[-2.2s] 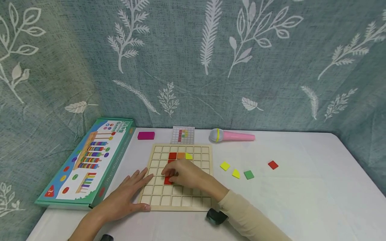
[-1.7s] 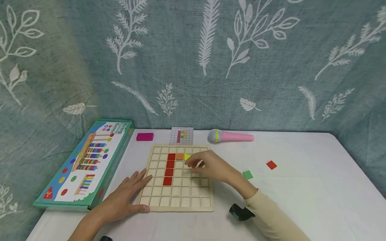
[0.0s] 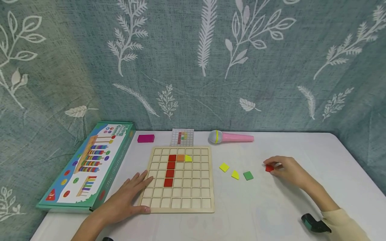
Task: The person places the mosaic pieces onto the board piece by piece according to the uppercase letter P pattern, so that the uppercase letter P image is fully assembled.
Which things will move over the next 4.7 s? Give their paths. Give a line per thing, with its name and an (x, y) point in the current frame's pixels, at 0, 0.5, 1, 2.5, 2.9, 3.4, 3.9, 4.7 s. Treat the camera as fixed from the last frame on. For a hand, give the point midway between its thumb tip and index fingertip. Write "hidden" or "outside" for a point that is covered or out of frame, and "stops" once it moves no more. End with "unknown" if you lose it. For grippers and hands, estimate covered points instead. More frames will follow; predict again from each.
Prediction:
red square tile: (270, 169) (269, 171) (258, 169) (181, 180) (167, 191) stops
right hand: (257, 166) (255, 166) (245, 163) (170, 175) (157, 183) (156, 186) (163, 185) (221, 172)

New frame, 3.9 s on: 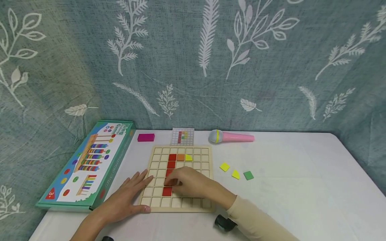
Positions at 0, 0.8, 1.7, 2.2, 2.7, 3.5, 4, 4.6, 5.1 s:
green square tile: (249, 175) hidden (252, 178) (248, 175) (221, 172) (186, 173) (178, 172) stops
right hand: (163, 184) (221, 172) (239, 177) (232, 170) (210, 166) (174, 167) (167, 167) (167, 167) (189, 164)

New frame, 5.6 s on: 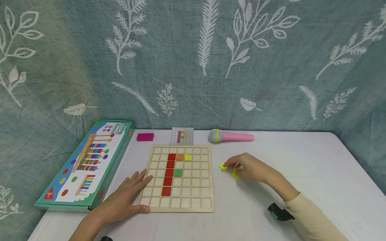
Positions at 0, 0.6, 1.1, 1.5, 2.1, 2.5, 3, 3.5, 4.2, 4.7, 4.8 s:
yellow quarter-circle tile: (235, 175) (239, 174) (236, 174) (217, 172) (195, 173) (187, 172) stops
right hand: (221, 168) (226, 173) (223, 170) (205, 168) (182, 169) (176, 168) (175, 168) (182, 164) (213, 166) (217, 168) (218, 168)

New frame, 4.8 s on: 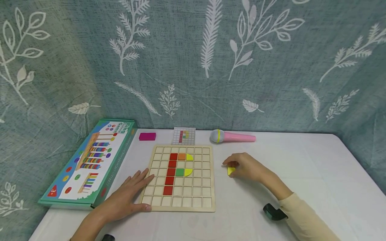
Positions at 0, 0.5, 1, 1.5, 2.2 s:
yellow square tile: (231, 171) (232, 174) (214, 168) (193, 162) hidden
right hand: (219, 169) (220, 169) (202, 163) (182, 158) unknown

